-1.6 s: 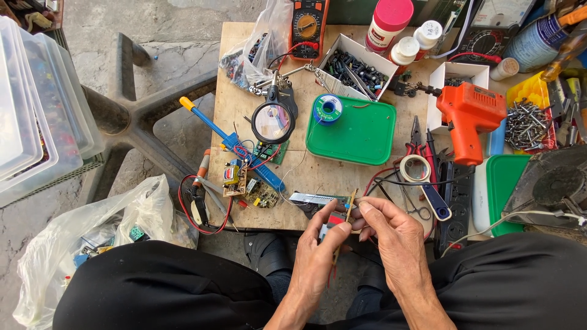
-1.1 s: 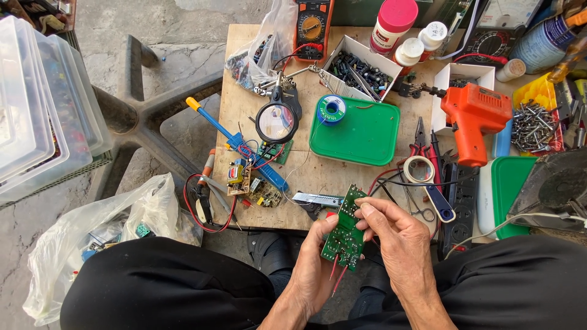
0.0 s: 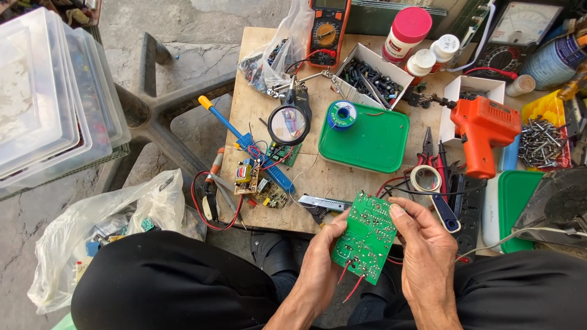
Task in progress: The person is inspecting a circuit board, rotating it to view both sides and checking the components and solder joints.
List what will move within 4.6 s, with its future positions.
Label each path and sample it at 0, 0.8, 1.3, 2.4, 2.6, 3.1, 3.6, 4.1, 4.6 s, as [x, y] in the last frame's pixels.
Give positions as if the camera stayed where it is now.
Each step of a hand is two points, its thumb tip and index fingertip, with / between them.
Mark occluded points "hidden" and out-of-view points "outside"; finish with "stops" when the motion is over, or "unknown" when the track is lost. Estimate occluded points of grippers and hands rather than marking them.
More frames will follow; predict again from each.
green circuit board with red wires: [366, 237] [358, 244] stops
left hand: [341, 225]/[358, 207] [344, 217]/[347, 208] stops
right hand: [395, 209]/[392, 199] [381, 211]/[379, 204] [379, 214]/[376, 207] stops

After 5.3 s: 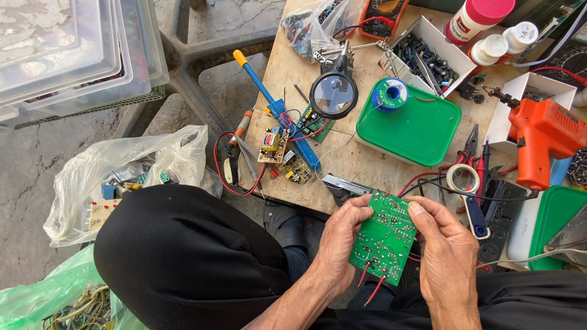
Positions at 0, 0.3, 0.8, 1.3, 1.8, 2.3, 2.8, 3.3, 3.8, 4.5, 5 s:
green circuit board with red wires: [383, 237] [384, 239] [388, 245] stops
left hand: [370, 211]/[377, 199] [369, 214]/[374, 202] [364, 209]/[366, 214] [364, 205]/[367, 214] [362, 204]/[370, 213] stops
right hand: [413, 206]/[409, 199] [411, 207]/[408, 200] [403, 206]/[399, 201] [399, 208]/[395, 200] [398, 209]/[396, 200] [406, 207]/[405, 200] stops

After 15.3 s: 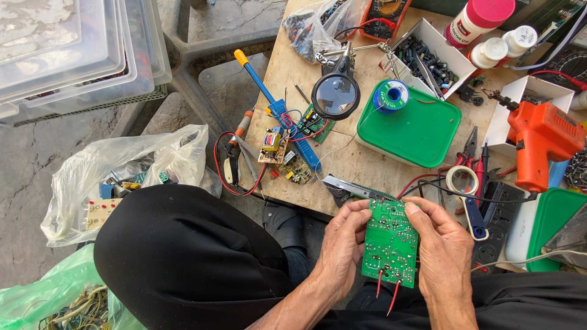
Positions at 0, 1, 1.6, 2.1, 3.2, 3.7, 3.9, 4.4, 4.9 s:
green circuit board with red wires: [391, 242] [391, 242] [399, 218] [466, 157] [573, 11] [490, 40] [482, 53] [470, 92] [471, 107]
left hand: [370, 213]/[373, 206] [369, 213]/[373, 207] [384, 213]/[388, 208] [433, 164]/[444, 153] outside [440, 24]/[432, 23] [427, 25]/[430, 31] [417, 74]/[419, 78] [415, 89]/[422, 92]
right hand: [409, 206]/[407, 200] [408, 206]/[406, 199] [423, 208]/[414, 196] [495, 168]/[484, 140] [497, 76]/outside [461, 90]/outside [455, 100]/[531, 6] [457, 133]/[502, 57] [459, 147]/[505, 72]

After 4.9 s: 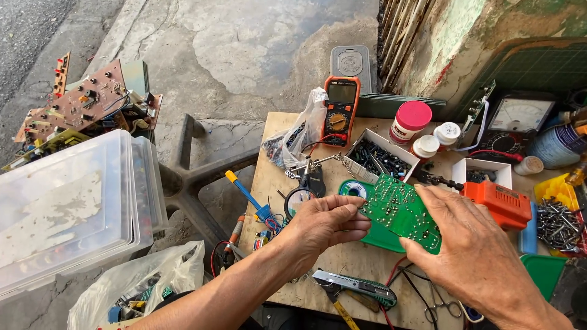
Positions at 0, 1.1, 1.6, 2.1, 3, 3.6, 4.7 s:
green circuit board with red wires: [403, 214] [401, 217] [402, 213] [401, 213] [391, 222] [382, 246] [372, 250]
left hand: [354, 205]/[363, 205] [355, 210]/[360, 209] [355, 210]/[358, 203] [360, 214]/[358, 207] [352, 223]/[350, 220] [349, 255]/[345, 247] [344, 267]/[339, 264]
right hand: [406, 245]/[419, 184] [406, 248]/[418, 186] [405, 245]/[418, 184] [403, 245]/[415, 185] [396, 254]/[404, 193] [391, 276]/[392, 216] [380, 279]/[372, 221]

